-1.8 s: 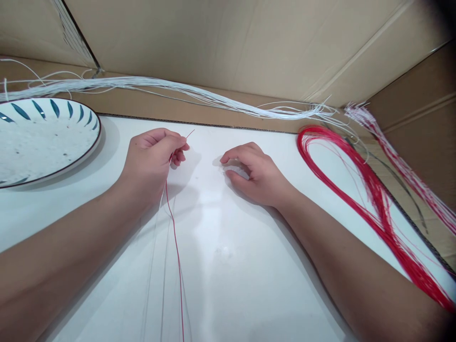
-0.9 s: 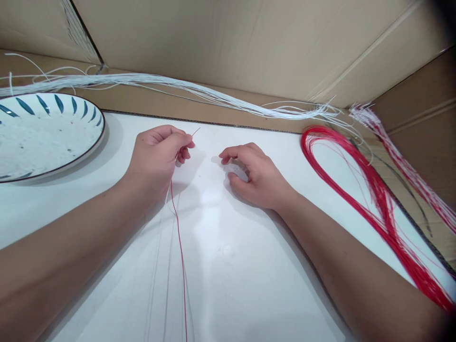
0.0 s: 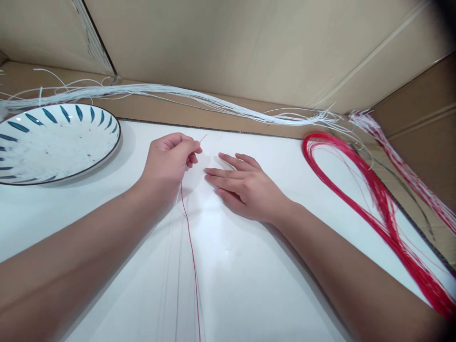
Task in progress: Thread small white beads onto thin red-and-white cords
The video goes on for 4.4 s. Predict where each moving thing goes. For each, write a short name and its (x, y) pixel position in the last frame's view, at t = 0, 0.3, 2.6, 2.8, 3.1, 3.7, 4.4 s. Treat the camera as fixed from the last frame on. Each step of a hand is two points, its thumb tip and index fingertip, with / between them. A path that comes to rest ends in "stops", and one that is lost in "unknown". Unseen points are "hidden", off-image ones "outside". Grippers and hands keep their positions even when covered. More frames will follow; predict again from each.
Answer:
thin red-and-white cord pair: (189, 228) (189, 230) hidden hidden (192, 226) (175, 225) (171, 217)
right hand: (219, 187)/(204, 180) (229, 177)/(216, 165) (95, 148)/(86, 155) (90, 145)/(78, 147) (100, 98)/(71, 86) (241, 167)/(230, 159) (191, 149)/(183, 147)

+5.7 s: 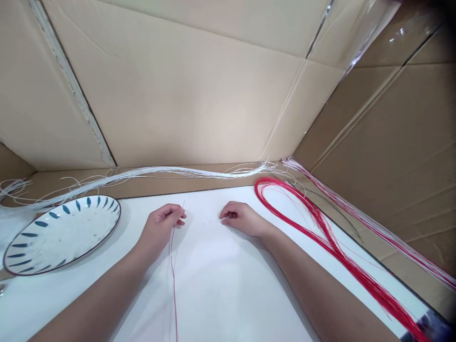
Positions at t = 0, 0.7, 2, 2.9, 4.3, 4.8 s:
small white bead: (221, 219) (201, 216) (192, 212) (191, 213) (189, 217) (190, 216)
left hand: (187, 208)/(184, 214) (189, 217)/(188, 224) (187, 218)/(190, 225) (187, 218)/(189, 226) (189, 220)/(191, 228) (190, 219)/(193, 227)
right hand: (224, 222)/(221, 221) (203, 214)/(206, 213) (193, 213)/(194, 209) (192, 213)/(194, 210) (189, 217)/(192, 212) (191, 212)/(194, 215)

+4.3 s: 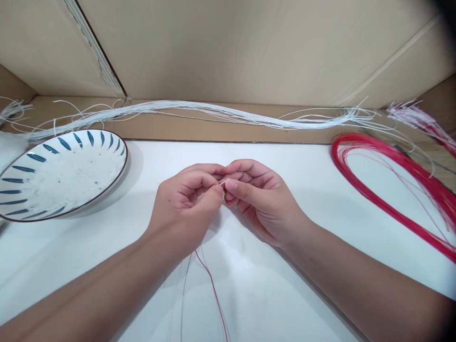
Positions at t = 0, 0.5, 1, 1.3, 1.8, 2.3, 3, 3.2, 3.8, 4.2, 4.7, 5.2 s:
thin red-and-white cord pair: (201, 261) (207, 259) (210, 259) (226, 249) (203, 261) (197, 260) (199, 266) stops
small white bead: hidden hidden hidden hidden hidden (266, 187) (238, 175) (239, 177) (241, 179) stops
left hand: (222, 185)/(227, 201) (224, 184)/(230, 199) (232, 180)/(227, 196) (227, 190)/(229, 183) (224, 181)/(225, 193) (222, 182)/(224, 195) (226, 182)/(225, 199) (228, 186)/(229, 201) (231, 188)/(233, 202) (232, 188)/(234, 201) (230, 187)/(230, 200) (232, 190)/(230, 203)
right hand: (225, 181)/(230, 172) (230, 174)/(234, 179) (230, 179)/(231, 185) (235, 168)/(236, 180) (255, 150)/(251, 151) (270, 189)/(262, 187) (239, 179)/(239, 173) (240, 178)/(240, 173) (242, 178)/(240, 176) (240, 180)/(240, 177) (238, 183)/(238, 176) (239, 183)/(242, 169)

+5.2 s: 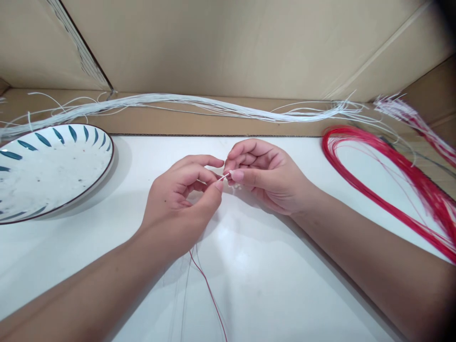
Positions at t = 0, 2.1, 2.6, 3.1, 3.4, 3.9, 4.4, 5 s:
thin red-and-white cord pair: (193, 259) hidden hidden hidden (192, 279) (177, 278) (197, 269) (199, 268)
small white bead: hidden hidden hidden hidden (242, 157) (236, 169) (236, 168) (238, 171)
right hand: (230, 176)/(233, 161) (72, 165)/(74, 174) (70, 174)/(70, 185) unknown

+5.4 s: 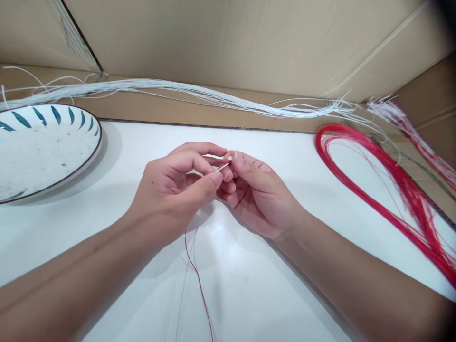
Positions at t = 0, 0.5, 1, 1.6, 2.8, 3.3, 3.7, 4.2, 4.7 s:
thin red-and-white cord pair: (187, 252) (187, 251) (187, 250) (188, 251) (184, 252) (182, 252) (181, 252) (181, 252) (179, 257)
small white bead: (230, 159) (230, 159) (230, 159) (230, 159) (227, 163) (226, 163) (225, 164) (216, 170) hidden
left hand: (231, 172)/(226, 185) (230, 172)/(225, 185) (232, 172)/(223, 185) (229, 171)/(224, 186) (223, 175)/(220, 189) (223, 177)/(220, 190) (223, 177)/(219, 193) (220, 174)/(218, 190) (226, 180)/(218, 193)
right hand: (230, 149)/(229, 172) (227, 150)/(229, 171) (229, 149)/(230, 174) (229, 148)/(228, 168) (227, 157)/(228, 174) (226, 155)/(228, 175) (226, 154)/(228, 176) (227, 157)/(215, 177) (221, 166)/(220, 179)

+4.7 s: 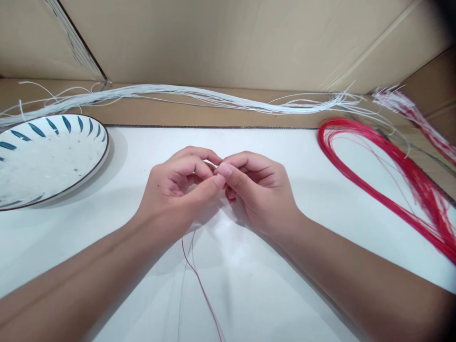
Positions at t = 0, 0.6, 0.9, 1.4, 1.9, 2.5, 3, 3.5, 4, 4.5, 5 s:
thin red-and-white cord pair: (184, 252) (209, 250) (213, 252) (218, 254) (212, 253) (198, 249) (200, 250) (195, 252) (191, 257) stops
small white bead: hidden hidden hidden hidden hidden (252, 169) (250, 171) (231, 164) (230, 165) (230, 167) (225, 169)
left hand: (227, 179)/(219, 191) (230, 173)/(228, 179) (223, 175)/(228, 183) (218, 183)/(217, 200) (225, 181)/(229, 187) (214, 170)/(220, 184) (213, 168)/(215, 184) (220, 175)/(219, 192) stops
right hand: (221, 166)/(221, 178) (221, 162)/(224, 180) (213, 172)/(215, 188) (221, 165)/(221, 179) (228, 153)/(230, 167) (260, 168)/(249, 162) (252, 172)/(250, 172) (233, 163)/(229, 161) (231, 165)/(229, 159) (229, 169)/(228, 162) (225, 171)/(229, 164)

